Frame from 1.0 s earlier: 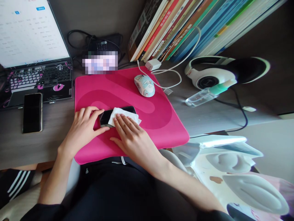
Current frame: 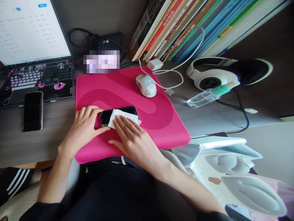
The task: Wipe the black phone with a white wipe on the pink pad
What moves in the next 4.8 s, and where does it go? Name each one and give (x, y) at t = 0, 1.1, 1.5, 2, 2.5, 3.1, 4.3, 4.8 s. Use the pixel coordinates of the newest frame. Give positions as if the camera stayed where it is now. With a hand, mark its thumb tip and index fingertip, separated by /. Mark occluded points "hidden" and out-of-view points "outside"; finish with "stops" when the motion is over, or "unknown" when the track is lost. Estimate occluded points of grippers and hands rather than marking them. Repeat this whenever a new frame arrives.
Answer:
white wipe: (123, 118) (112, 122) (107, 115) (110, 122) (134, 117) (123, 110) (134, 120) (109, 119)
left hand: (108, 127)/(103, 112) (101, 127)/(105, 113) (100, 127)/(104, 111) (100, 126)/(105, 112) (106, 129)/(104, 111) (105, 128)/(103, 111) (107, 127)/(103, 112) (102, 127)/(103, 113)
right hand: (110, 141)/(113, 121) (101, 144)/(101, 125) (95, 135)/(94, 119) (105, 141)/(100, 127) (127, 131)/(125, 118) (108, 134)/(113, 110) (123, 142)/(123, 120) (101, 144)/(99, 124)

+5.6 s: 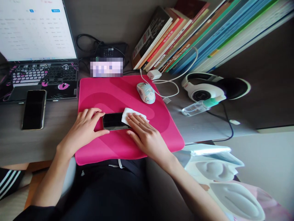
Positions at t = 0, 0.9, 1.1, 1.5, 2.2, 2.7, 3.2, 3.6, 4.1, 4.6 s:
white wipe: (134, 117) (116, 124) (126, 124) (135, 116) (136, 115) (139, 122) (133, 116) (127, 115) (121, 119) (116, 124)
left hand: (108, 130)/(106, 115) (102, 128)/(106, 113) (106, 130)/(106, 113) (108, 130)/(106, 113) (107, 130)/(106, 113) (108, 129)/(107, 113) (108, 129)/(106, 113) (108, 129)/(106, 114) (107, 129)/(107, 114) (104, 128)/(105, 114)
right hand: (128, 131)/(124, 116) (107, 147)/(106, 128) (119, 140)/(117, 126) (126, 129)/(127, 116) (127, 130)/(127, 115) (128, 135)/(127, 122) (120, 137)/(122, 118) (115, 134)/(115, 116) (109, 140)/(112, 121) (102, 146)/(107, 125)

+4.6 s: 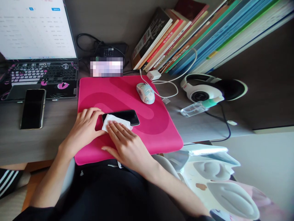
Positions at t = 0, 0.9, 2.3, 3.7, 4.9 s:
white wipe: (116, 123) (123, 124) (143, 130) (165, 113) (165, 113)
left hand: (104, 128)/(104, 114) (105, 130)/(104, 113) (108, 129)/(104, 113) (105, 127)/(111, 117) (105, 127)/(109, 117)
right hand: (102, 146)/(106, 125) (118, 138)/(113, 127) (155, 122)/(147, 120) (127, 124)/(124, 111) (126, 123)/(124, 111)

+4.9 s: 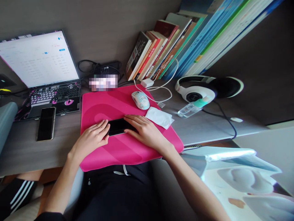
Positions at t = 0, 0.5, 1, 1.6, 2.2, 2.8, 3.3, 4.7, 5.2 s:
left hand: (106, 134)/(110, 126) (106, 134)/(110, 126) (106, 134)/(111, 126) (106, 134)/(112, 126) (105, 135)/(111, 126) (110, 137)/(111, 125) (111, 138)/(109, 119) (110, 136)/(106, 123) (111, 135)/(109, 120)

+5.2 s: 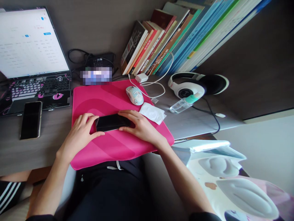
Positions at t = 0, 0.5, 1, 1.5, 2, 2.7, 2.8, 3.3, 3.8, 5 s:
white wipe: (153, 113) (153, 113) (153, 113) (153, 113) (153, 113) (149, 113) (149, 112) (149, 111) (147, 109) (127, 125)
right hand: (119, 128)/(115, 114) (119, 128)/(116, 115) (119, 128)/(116, 115) (119, 128)/(116, 115) (119, 129)/(116, 115) (141, 115)/(140, 106) (145, 114)/(143, 106) (153, 113)/(147, 111) (154, 112)/(150, 114) (118, 137)/(121, 121)

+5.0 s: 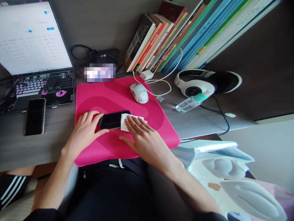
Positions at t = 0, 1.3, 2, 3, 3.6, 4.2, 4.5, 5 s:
white wipe: (132, 123) (125, 118) (125, 125) (125, 119) (124, 118) (124, 118) (120, 127) (108, 118)
left hand: (108, 130)/(104, 114) (107, 130)/(105, 114) (108, 130)/(105, 114) (107, 130)/(105, 114) (108, 130)/(105, 114) (104, 131)/(103, 115) (103, 131)/(103, 116) (98, 129)/(102, 115)
right hand: (121, 136)/(124, 119) (114, 138)/(117, 117) (111, 143)/(116, 122) (113, 134)/(116, 117) (112, 133)/(115, 116) (113, 134)/(115, 117) (109, 144)/(111, 125) (97, 135)/(99, 118)

